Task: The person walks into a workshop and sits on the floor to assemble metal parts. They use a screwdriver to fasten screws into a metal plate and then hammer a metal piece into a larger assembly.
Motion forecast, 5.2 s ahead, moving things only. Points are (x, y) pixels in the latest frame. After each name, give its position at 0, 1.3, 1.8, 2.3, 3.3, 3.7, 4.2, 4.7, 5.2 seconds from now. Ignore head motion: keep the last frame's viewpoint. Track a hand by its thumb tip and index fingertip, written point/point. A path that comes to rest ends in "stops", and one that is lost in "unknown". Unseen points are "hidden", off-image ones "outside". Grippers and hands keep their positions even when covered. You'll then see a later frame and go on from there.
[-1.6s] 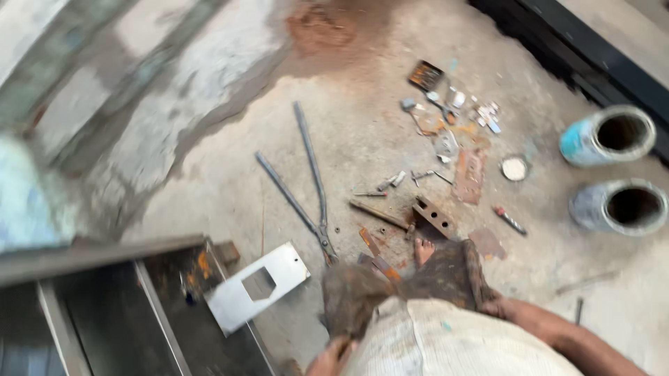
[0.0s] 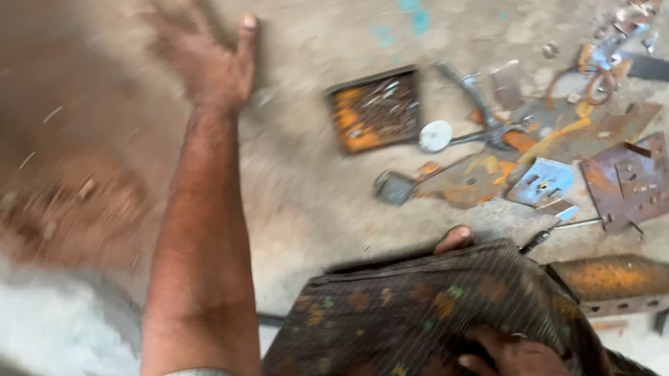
large rusty notched metal plate: (630, 183) (630, 183) (630, 183) (630, 183) (630, 183) (590, 186) (639, 223) outside outside
small rusty plate with three holes: (628, 180) (628, 180) (628, 180) (628, 180) (628, 180) outside outside (617, 229) (617, 229)
small silver screw: hidden hidden hidden hidden hidden hidden (437, 297) outside outside
right hand: (463, 352)/(466, 323) (387, 280)/(386, 277) (472, 302)/(471, 297) (458, 272)/(462, 269) (496, 284)/(492, 277) (427, 305)/(432, 295) (442, 304)/(444, 297) outside outside

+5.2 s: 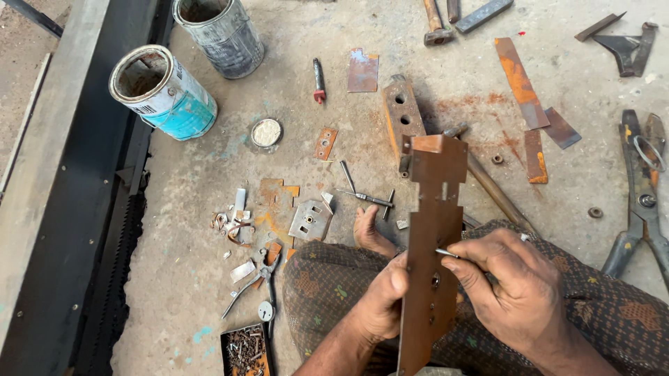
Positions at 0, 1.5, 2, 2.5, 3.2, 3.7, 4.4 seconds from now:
large rusty notched metal plate: (432, 254) (453, 286) (453, 298) (460, 266) (472, 256) (448, 280) (453, 280)
small silver screw: (446, 253) (464, 276) (459, 286) (465, 260) (481, 256) (465, 277) (468, 281)
left hand: (391, 273)/(448, 264) (435, 325)/(468, 262) (444, 353)/(450, 256) (458, 316)/(452, 233) (466, 301)/(468, 251) (444, 276)/(449, 279) (442, 277)/(457, 278)
right hand: (449, 261)/(457, 245) (471, 288)/(481, 280) (471, 297)/(480, 289) (481, 272)/(494, 276) (500, 264)/(478, 271) (475, 272)/(456, 275) (480, 273)/(462, 280)

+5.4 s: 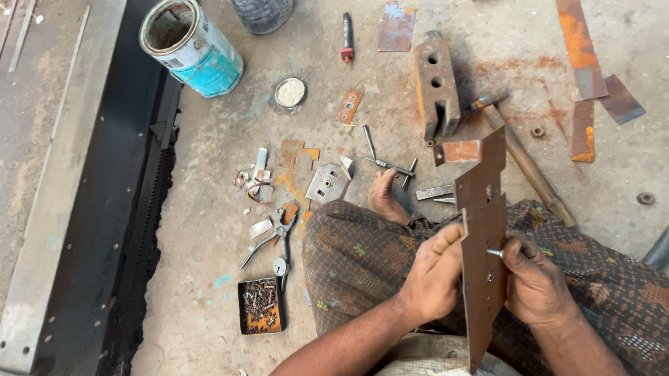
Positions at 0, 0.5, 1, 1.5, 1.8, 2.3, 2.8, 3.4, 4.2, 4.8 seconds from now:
large rusty notched metal plate: (483, 245) (467, 253) (468, 256) (467, 254) (465, 256) (460, 257) (457, 260) (451, 263) (455, 268) (442, 232)
small silver screw: (494, 252) (484, 259) (488, 266) (488, 264) (488, 265) (481, 269) (477, 272) (470, 275) (467, 282) (449, 233)
left hand: (471, 244)/(486, 249) (462, 250)/(479, 247) (466, 253)/(484, 257) (463, 262)/(478, 257) (465, 262)/(485, 258) (458, 261)/(475, 262) (448, 262)/(469, 263) (455, 266)/(462, 274) (460, 274)/(472, 275) (438, 256)/(457, 255)
right hand: (514, 245)/(491, 244) (502, 251)/(472, 243) (505, 254)/(472, 243) (507, 253)/(475, 243) (506, 253)/(475, 246) (504, 257)/(475, 247) (502, 259)/(470, 246) (498, 263)/(465, 248) (492, 269)/(457, 255) (482, 242)/(464, 239)

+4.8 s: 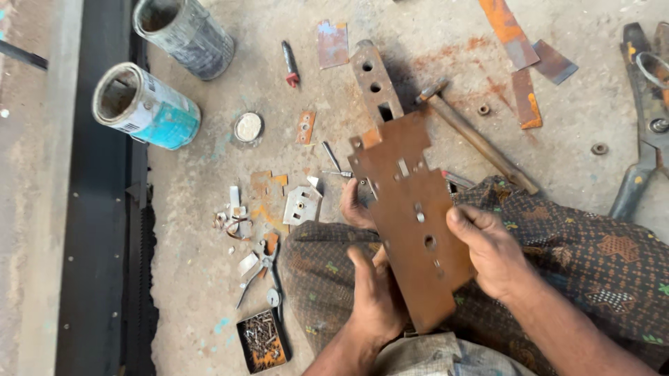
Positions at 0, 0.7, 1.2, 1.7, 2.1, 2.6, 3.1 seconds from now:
large rusty notched metal plate: (414, 217) (275, 270) (283, 276) (280, 276) stops
small silver screw: (420, 217) (278, 263) (286, 272) stops
left hand: (405, 243)/(427, 237) (271, 295)/(286, 281) (283, 301)/(296, 294) (281, 306)/(292, 294) (277, 304)/(300, 300) (278, 302)/(302, 302) (278, 302)/(302, 307)
right hand: (452, 218)/(437, 219) (398, 252)/(391, 246) (328, 284)/(326, 271) (336, 297)/(326, 287) (332, 300)/(321, 295) (332, 300)/(325, 294) (332, 300)/(328, 296)

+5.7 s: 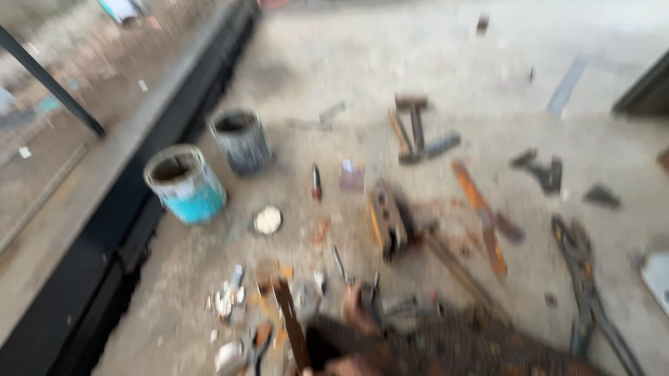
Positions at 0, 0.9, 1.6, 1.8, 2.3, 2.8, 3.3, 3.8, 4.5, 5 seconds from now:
large rusty notched metal plate: (292, 329) (296, 366) (305, 368) (304, 375) (309, 374) outside outside outside outside outside
small silver screw: hidden (300, 366) (300, 368) outside outside outside outside outside outside outside
left hand: (307, 363)/(306, 352) outside/(305, 374) outside outside outside outside outside outside outside outside
right hand: outside outside outside/(318, 369) outside outside outside outside outside outside outside

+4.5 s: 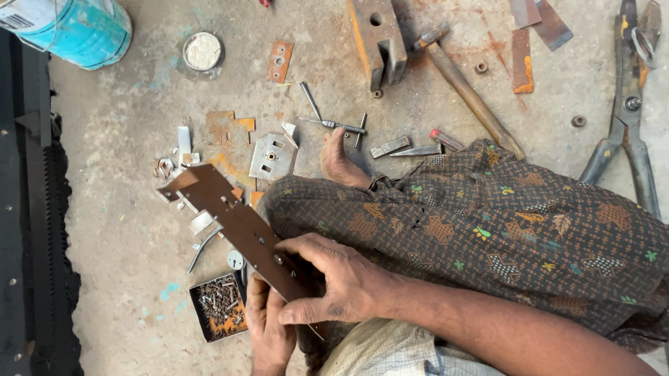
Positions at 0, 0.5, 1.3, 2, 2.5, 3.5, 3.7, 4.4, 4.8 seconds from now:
large rusty notched metal plate: (249, 238) (252, 240) (238, 232) (248, 216) (254, 208) (255, 206) (252, 208) (256, 210) (260, 207)
small silver screw: (260, 240) (262, 242) (243, 233) (251, 222) (260, 223) (261, 224) (259, 225) (262, 225) (267, 224)
small silver screw: (293, 274) (293, 276) (260, 277) (264, 267) (268, 268) (274, 267) (275, 268) (286, 269) (274, 271)
red-capped screwdriver: (448, 140) (448, 140) (448, 137) (395, 245) (355, 268) (352, 268) (351, 266) (356, 269) (345, 270)
left hand: (283, 288)/(292, 273) (256, 288)/(269, 267) (250, 283)/(237, 250) (257, 290)/(251, 248) (260, 287)/(257, 248) (261, 287)/(258, 248) (261, 288)/(259, 247) (267, 288)/(259, 246) (267, 280)/(265, 253)
right hand: (292, 322)/(281, 248) (292, 321)/(283, 250) (447, 154)/(435, 136) (420, 258)/(399, 230) (370, 289)/(354, 255) (365, 282)/(351, 255) (361, 290)/(349, 257) (356, 288)/(365, 267) (358, 288)/(329, 273)

